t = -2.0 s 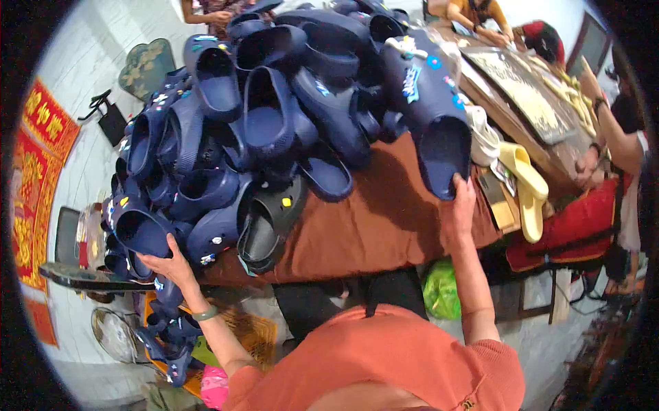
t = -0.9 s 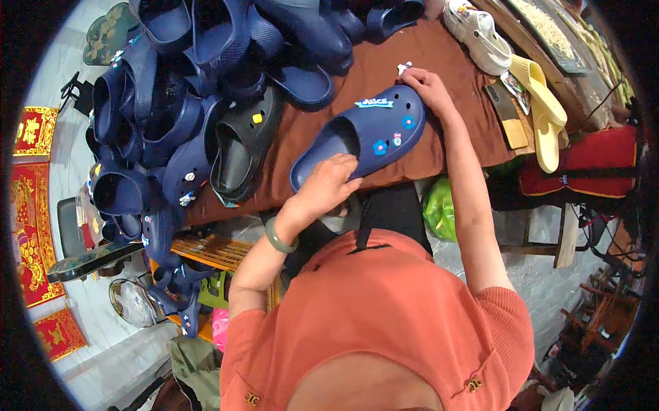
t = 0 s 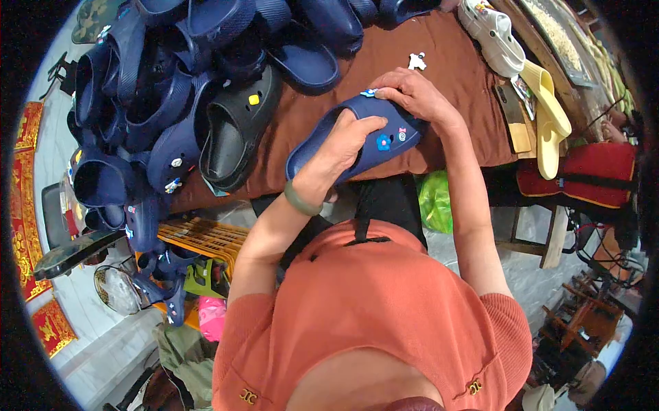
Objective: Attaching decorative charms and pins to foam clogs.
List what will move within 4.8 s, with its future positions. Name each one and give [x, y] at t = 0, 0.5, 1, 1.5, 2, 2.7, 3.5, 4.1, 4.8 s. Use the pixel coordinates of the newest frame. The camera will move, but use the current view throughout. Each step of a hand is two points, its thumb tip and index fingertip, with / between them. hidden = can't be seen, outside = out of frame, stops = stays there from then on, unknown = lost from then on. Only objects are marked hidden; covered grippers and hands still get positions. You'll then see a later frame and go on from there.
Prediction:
blue Alice banner charm: [372, 94] [368, 73] [387, 76] stops
blue flower charm: [417, 117] [417, 117] [417, 117] [412, 112] [429, 73] [381, 61] stops
blue flower charm: [383, 142] [383, 142] [383, 142] [383, 142] [383, 142] [383, 142] [382, 134] [384, 116] hidden
left hand: [386, 121]/[392, 106] [387, 119]/[392, 108] [387, 113]/[395, 108] [387, 113]/[393, 107] [385, 111]/[390, 106] [379, 113]/[387, 105] [376, 109]/[379, 108] [379, 109]/[382, 108] [363, 123]/[367, 116]
right hand: [378, 94]/[373, 90] [375, 73]/[376, 71] [415, 123]/[407, 88] [410, 112]/[410, 96] [434, 73]/[429, 68] [393, 135]/[385, 117] [376, 142]/[383, 117] [386, 113]/[388, 112] [418, 62]/[420, 49]

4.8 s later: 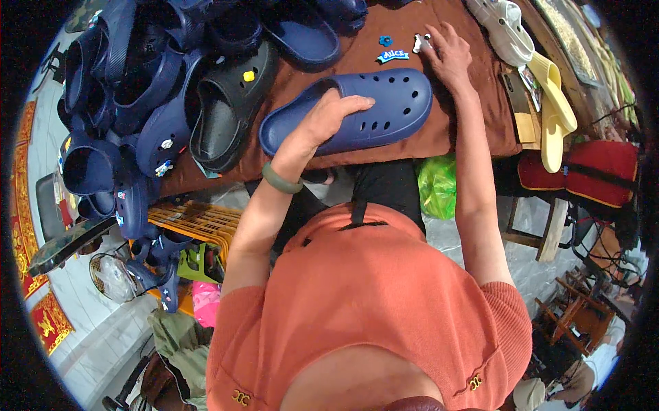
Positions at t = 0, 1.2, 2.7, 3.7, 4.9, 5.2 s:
white character charm: [421, 43] [421, 79] [446, 89] [422, 79] [414, 86] [414, 86]
left hand: [365, 102]/[369, 95] [372, 102]/[378, 96] [366, 105]/[377, 108] [365, 105]/[372, 108] [362, 105]/[367, 102] [363, 104]/[369, 99]
right hand: [423, 44]/[426, 31] [430, 87]/[436, 78] [451, 103]/[455, 92] [414, 117]/[417, 99] [414, 59]/[412, 48] [405, 55]/[401, 48]

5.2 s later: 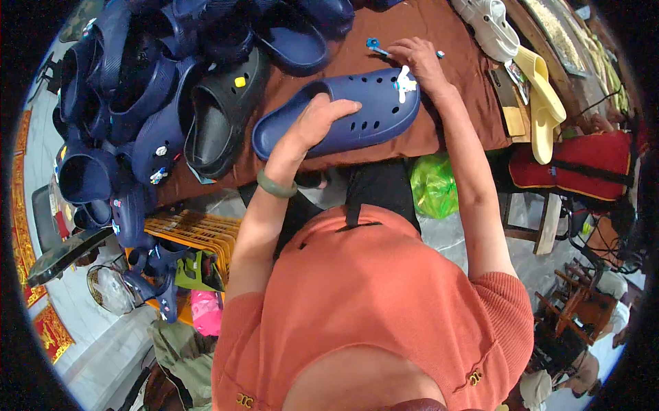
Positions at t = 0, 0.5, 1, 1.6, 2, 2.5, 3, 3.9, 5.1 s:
blue Alice banner charm: [382, 51] [372, 63] [359, 77] [354, 79] [353, 78] [362, 75] stops
blue flower charm: [372, 43] [372, 43] [372, 43] [372, 43] [372, 43] [384, 40] [396, 38] [354, 118] [354, 117]
left hand: [353, 105]/[358, 101] [359, 107]/[365, 102] [359, 106]/[367, 105] [360, 109]/[365, 109] [359, 106]/[364, 110] [360, 105]/[369, 105] [356, 99]/[365, 100] [355, 94]/[362, 93] [360, 124]/[357, 118]
right hand: [393, 57]/[389, 50] [390, 71]/[386, 61] [384, 83]/[373, 73] [384, 97]/[375, 87] [390, 91]/[377, 84] [373, 41]/[367, 34] [401, 42]/[397, 34] [359, 130]/[361, 120] [420, 77]/[421, 66]

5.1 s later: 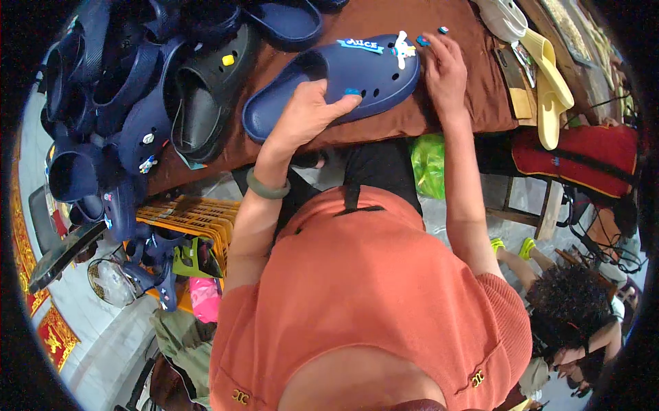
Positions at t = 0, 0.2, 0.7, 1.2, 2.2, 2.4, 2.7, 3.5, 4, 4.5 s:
blue flower charm: [422, 41] [425, 52] [430, 81] [382, 90] [373, 91] [372, 91] [370, 89] [375, 92] stops
small round pink and blue charm: [443, 30] [443, 30] [443, 30] [443, 30] [443, 30] [443, 30] [443, 30] [419, 55] [399, 77] [399, 78]
right hand: [422, 51]/[423, 39] [415, 42]/[417, 32] [435, 79]/[429, 69] [384, 99]/[390, 88] [386, 117]/[380, 93] [387, 117]/[377, 93] [376, 119]/[373, 93] [434, 36]/[434, 30] [407, 86]/[409, 71] [401, 87]/[405, 71]

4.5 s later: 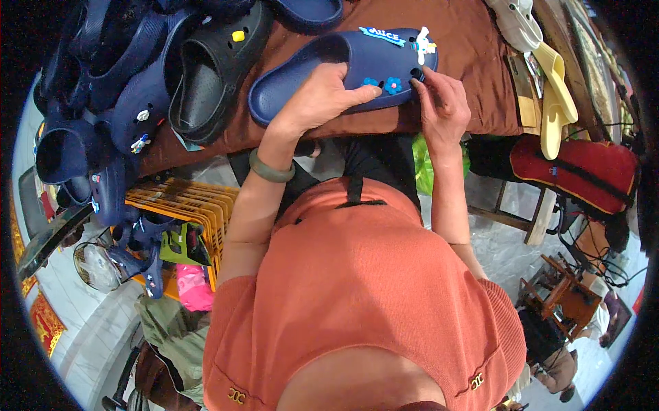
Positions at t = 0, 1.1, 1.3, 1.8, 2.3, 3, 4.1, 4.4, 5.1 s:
blue Alice banner charm: [382, 36] [382, 36] [382, 36] [382, 36] [368, 30] [387, 16] [375, 31] [381, 32] [376, 35]
left hand: [377, 89]/[372, 79] [377, 90]/[369, 83] [378, 90]/[369, 83] [373, 91]/[364, 79] [374, 88]/[365, 79] [374, 90]/[359, 86] [388, 93]/[361, 93] [389, 93]/[366, 86] [383, 96]/[359, 88]
right hand: [416, 83]/[423, 67] [411, 88]/[410, 67] [412, 84]/[414, 67] [413, 77]/[418, 63] [374, 34]/[376, 29] [396, 16]/[392, 16] [399, 41]/[398, 34] [411, 37]/[404, 29] [402, 59]/[393, 40]

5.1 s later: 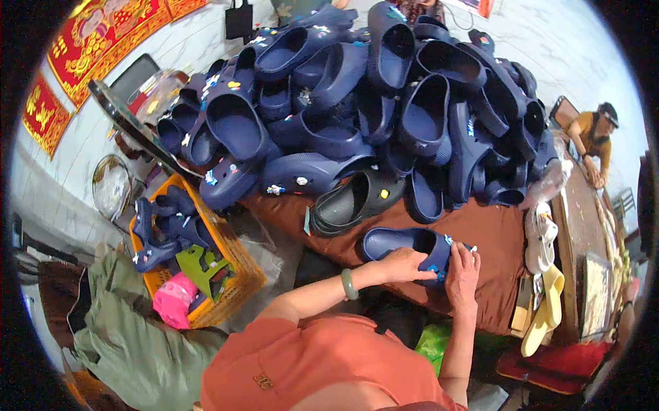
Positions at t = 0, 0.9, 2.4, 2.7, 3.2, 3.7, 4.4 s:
navy foam clog with flower charms: [412, 254] [339, 1] [327, 31] [327, 31] [327, 31] [327, 31] hidden
navy foam clog with yellow heart charm: [236, 118] [236, 118] [229, 114] [218, 93] [393, 245] [420, 258] [412, 250]
white character charm: hidden hidden [213, 81] [205, 41] [460, 252] [467, 266] [467, 266]
left hand: [432, 278]/[420, 267] [347, 17]/[333, 17] [210, 107]/[206, 89] [188, 94]/[189, 61] [396, 222]/[429, 216] [420, 235]/[439, 221] [440, 236]/[438, 247]
right hand: [453, 261]/[455, 247] [458, 282]/[460, 278] [458, 284]/[461, 278] [456, 284]/[459, 279] [464, 282]/[466, 276] [469, 280]/[474, 272] [473, 259]/[470, 249]

